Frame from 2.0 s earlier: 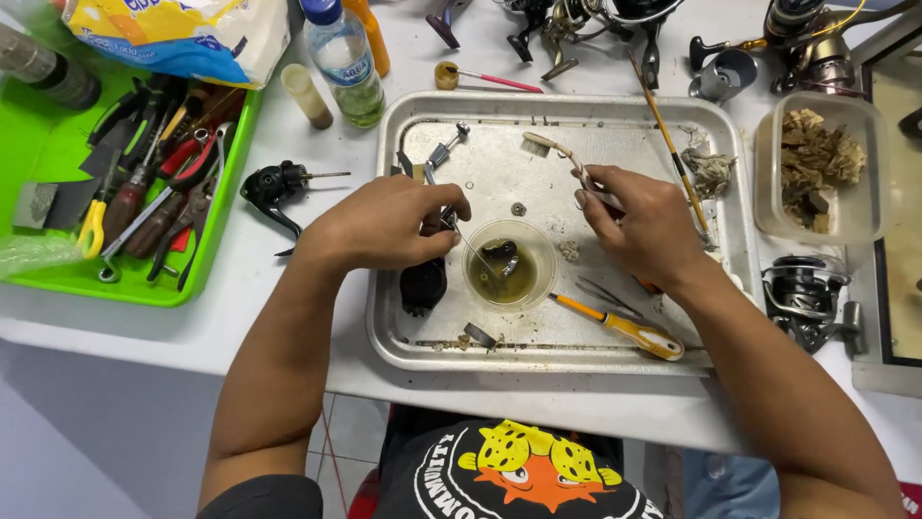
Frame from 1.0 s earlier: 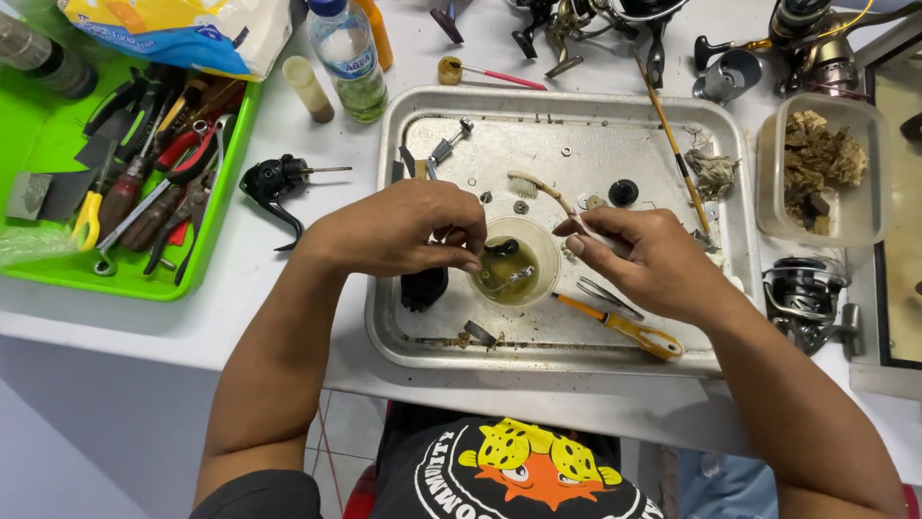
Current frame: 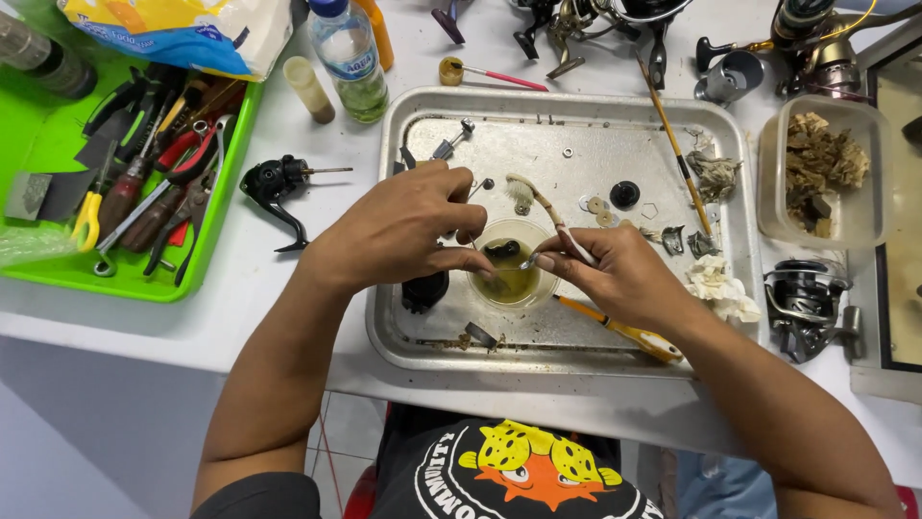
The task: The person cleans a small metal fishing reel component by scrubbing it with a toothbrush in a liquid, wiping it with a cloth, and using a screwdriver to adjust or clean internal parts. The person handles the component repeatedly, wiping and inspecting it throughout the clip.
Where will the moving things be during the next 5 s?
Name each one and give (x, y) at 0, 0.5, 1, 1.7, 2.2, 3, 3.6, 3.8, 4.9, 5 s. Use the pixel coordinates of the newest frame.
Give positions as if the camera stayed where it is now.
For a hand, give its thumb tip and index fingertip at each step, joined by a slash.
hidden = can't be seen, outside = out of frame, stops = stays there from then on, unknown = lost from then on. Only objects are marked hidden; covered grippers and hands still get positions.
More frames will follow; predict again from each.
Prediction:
curved silver bail wire with metal ends: (501, 277) (501, 208) (506, 223) (499, 222) (497, 230) (506, 235) (515, 267) (517, 269) (505, 244) (504, 243)
white and red toothbrush: (563, 235) (577, 222) (601, 206) (600, 236) (605, 216) (595, 183) (592, 204) stops
small beige scrap: (608, 219) (608, 219) (608, 219) (608, 219) (608, 219) (608, 219) (608, 219) (608, 219) (646, 229) (645, 228)
left hand: (491, 268)/(461, 243) (519, 249)/(504, 236) (523, 267)/(512, 255) (508, 262)/(515, 258) (506, 263)/(511, 258) (499, 249)/(511, 238) (516, 280)/(486, 274) (519, 283)/(489, 277) (506, 260)/(499, 249) (504, 258)/(499, 245)
right hand: (538, 257)/(530, 259) (544, 246)/(538, 253) (579, 233)/(567, 242) (613, 263)/(598, 230) (634, 240)/(627, 205) (610, 205)/(629, 201) (677, 199)/(697, 187) (703, 228)/(708, 216) (646, 249)/(655, 217) (647, 246)/(658, 217)

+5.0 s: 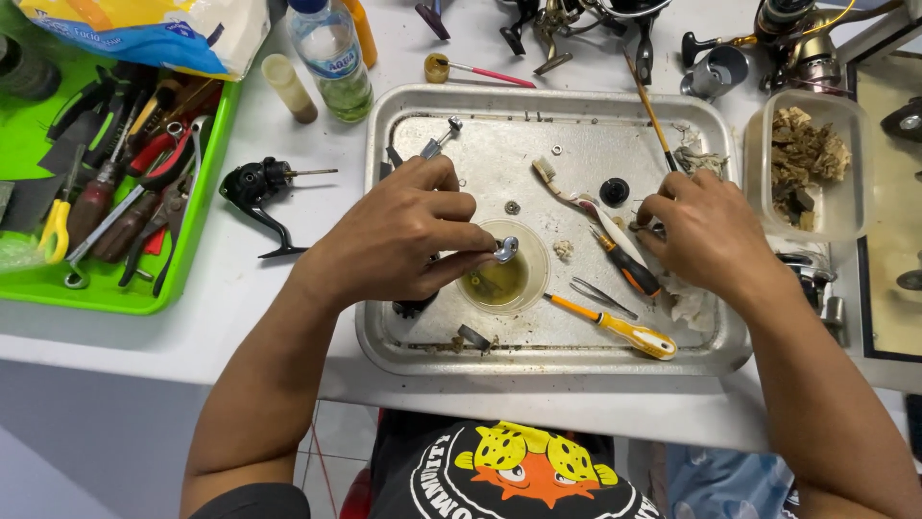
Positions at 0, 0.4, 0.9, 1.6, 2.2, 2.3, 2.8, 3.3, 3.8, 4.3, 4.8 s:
curved silver bail wire with metal ends: (496, 247) (500, 237) (508, 227) (484, 241) (515, 253) (520, 255) (546, 264) hidden hidden hidden (583, 234)
small crumpled wad of tissue: (562, 249) (562, 249) (562, 249) (570, 247) (573, 276) (564, 283) (596, 285) (560, 250) (646, 222) (665, 232) (667, 236)
small beige scrap: (635, 226) (623, 221) (636, 188) (642, 196) stops
left hand: (496, 263)/(491, 249) (508, 241)/(495, 236) (511, 237)/(499, 233) (516, 247)/(516, 221) (541, 265)/(567, 243) (543, 267)/(563, 255) (554, 273)/(571, 266) (511, 249)/(510, 243) (603, 226)/(599, 222) (628, 220)/(631, 220) (639, 246)/(637, 236)
right hand: (636, 244)/(647, 214) (635, 231)/(628, 229) (642, 198)/(651, 186) (586, 249)/(580, 245) (572, 267)/(566, 273) (567, 272)/(562, 279) (582, 301)/(584, 264) (570, 269)/(560, 225) (632, 219)/(633, 200) (642, 233)/(650, 216) (634, 232)/(644, 225)

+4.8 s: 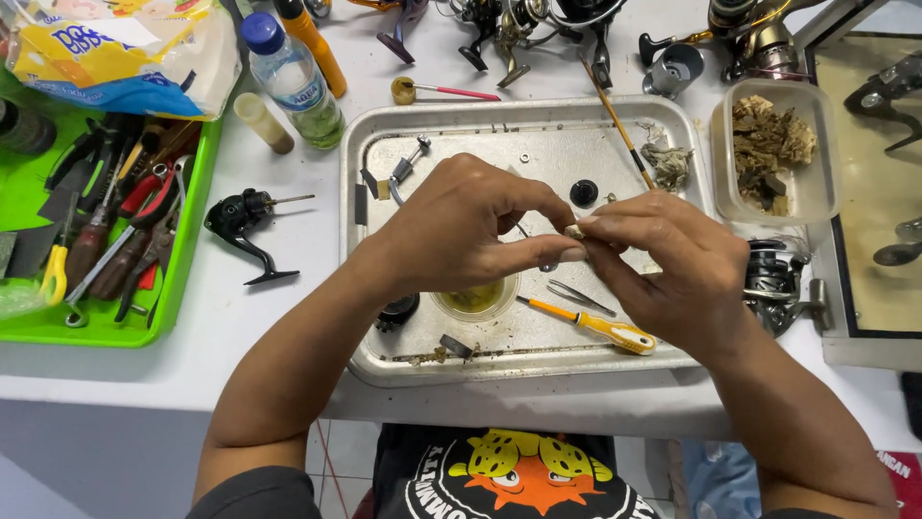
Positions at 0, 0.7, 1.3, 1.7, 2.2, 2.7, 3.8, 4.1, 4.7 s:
curved silver bail wire with metal ends: (526, 235) (541, 241) (522, 214) (515, 212) (532, 211) (510, 225) (498, 197) (456, 193) (433, 198)
small crumpled wad of tissue: (575, 231) (567, 228) (536, 210) (537, 212) (558, 213) (548, 211) (582, 236) (562, 265) (561, 251)
left hand: (575, 242)/(575, 232) (569, 235)/(571, 232) (554, 225)/(556, 224) (561, 235)/(549, 230) (552, 221)/(557, 191) (553, 225)/(565, 200) (584, 274)/(586, 214) (574, 284)/(587, 245) (579, 254)/(587, 214)
right hand: (576, 229)/(581, 222) (567, 239)/(577, 221) (555, 220)/(559, 196) (553, 229)/(564, 208) (571, 230)/(583, 215) (558, 236)/(564, 230) (598, 264)/(621, 272) (586, 290)/(604, 286) (591, 247)/(598, 222)

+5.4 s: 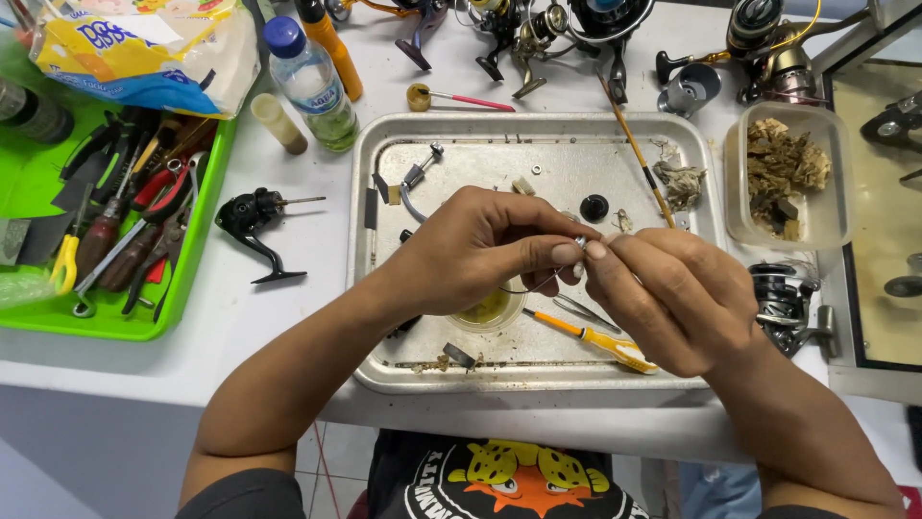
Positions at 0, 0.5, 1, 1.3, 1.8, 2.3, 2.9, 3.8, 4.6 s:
curved silver bail wire with metal ends: (516, 291) (522, 279) (515, 283) (515, 285) (509, 296) (490, 261) (484, 261) (502, 268) (510, 289)
small crumpled wad of tissue: (582, 265) (599, 231) (595, 240) (593, 234) (593, 240) hidden hidden hidden hidden
left hand: (573, 256)/(600, 242) (581, 246)/(595, 224) (573, 250)/(592, 223) (573, 251)/(593, 224) (571, 253)/(590, 238) (587, 266)/(591, 228) (588, 291)/(599, 251) (585, 272)/(588, 235) (573, 258)/(578, 228)
right hand: (588, 254)/(595, 245) (597, 239)/(617, 214) (587, 248)/(602, 236) (592, 239)/(602, 237) (580, 245)/(596, 238) (602, 256)/(599, 243) (590, 280)/(609, 257) (584, 261)/(602, 242) (572, 249)/(589, 226)

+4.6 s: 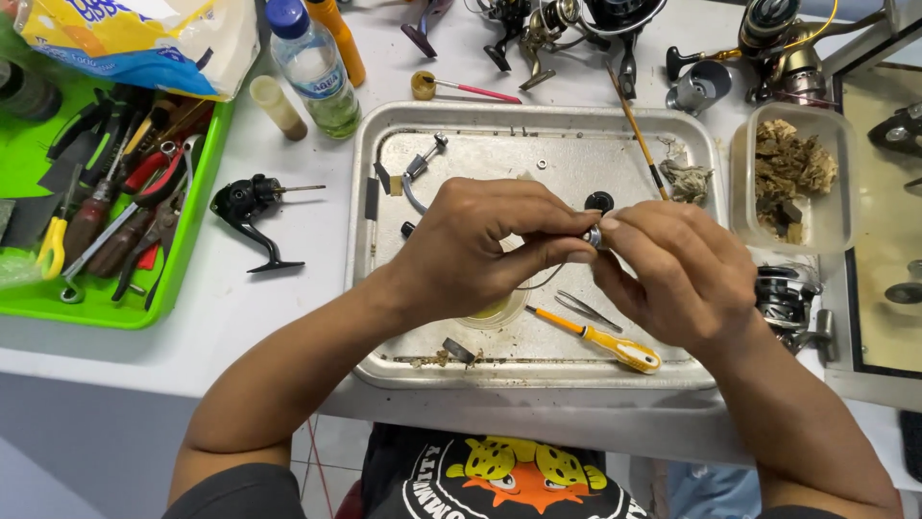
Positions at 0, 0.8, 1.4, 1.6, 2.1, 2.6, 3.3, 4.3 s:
curved silver bail wire with metal ends: (521, 287) (520, 271) (527, 280) (526, 281) (518, 323) (538, 302) (523, 324) (478, 173)
left hand: (589, 257)/(595, 227) (590, 267)/(594, 234) (586, 271)/(597, 247) (585, 266)/(590, 255) (592, 282)/(586, 256) (585, 266)/(595, 261) (590, 276)/(584, 264) (613, 258)/(616, 229)
right hand: (586, 248)/(606, 225) (596, 251)/(607, 230) (605, 261)/(602, 259) (609, 264)/(593, 264) (590, 267)/(607, 247) (605, 276)/(592, 276) (604, 262)/(600, 264) (626, 239)/(593, 228)

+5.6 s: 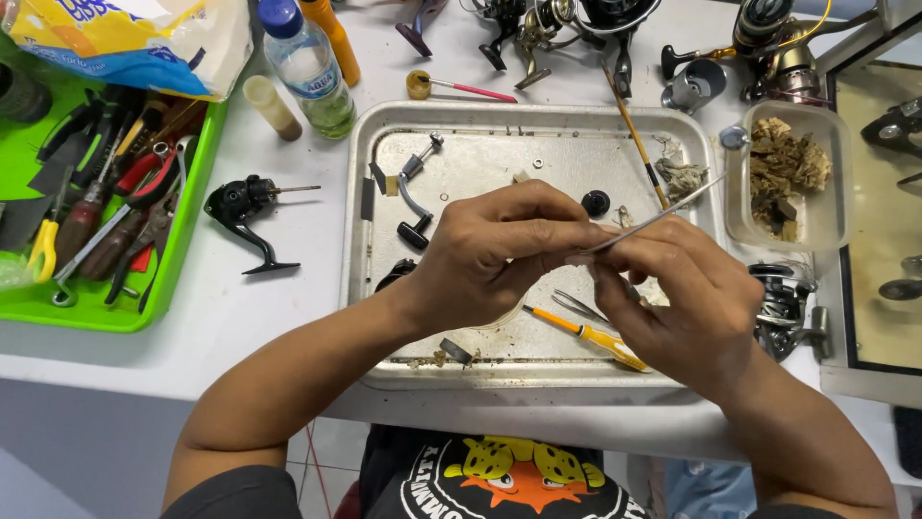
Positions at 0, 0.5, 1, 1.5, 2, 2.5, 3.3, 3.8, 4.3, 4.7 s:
curved silver bail wire with metal ends: (677, 206) (703, 225) (629, 163) (689, 193) (609, 148) (675, 278) (524, 107) (567, 128) (493, 190) (477, 184)
small crumpled wad of tissue: hidden hidden hidden (586, 256) hidden hidden (585, 219) (574, 230) (587, 234) (576, 249)
left hand: (578, 246)/(606, 232) (576, 243)/(604, 232) (586, 249)/(605, 230) (583, 246)/(603, 226) (573, 221)/(585, 213) (583, 245)/(596, 239) (573, 204)/(565, 196) (568, 225)/(560, 226) (579, 231)/(563, 236) (558, 205)/(539, 215)
right hand: (592, 254)/(603, 252) (598, 253)/(600, 238) (593, 257)/(608, 256) (590, 251)/(605, 248) (577, 236)/(581, 244) (580, 236)/(578, 252) (575, 246)/(570, 229) (563, 244)/(572, 249) (579, 237)/(601, 250) (572, 251)/(576, 263)

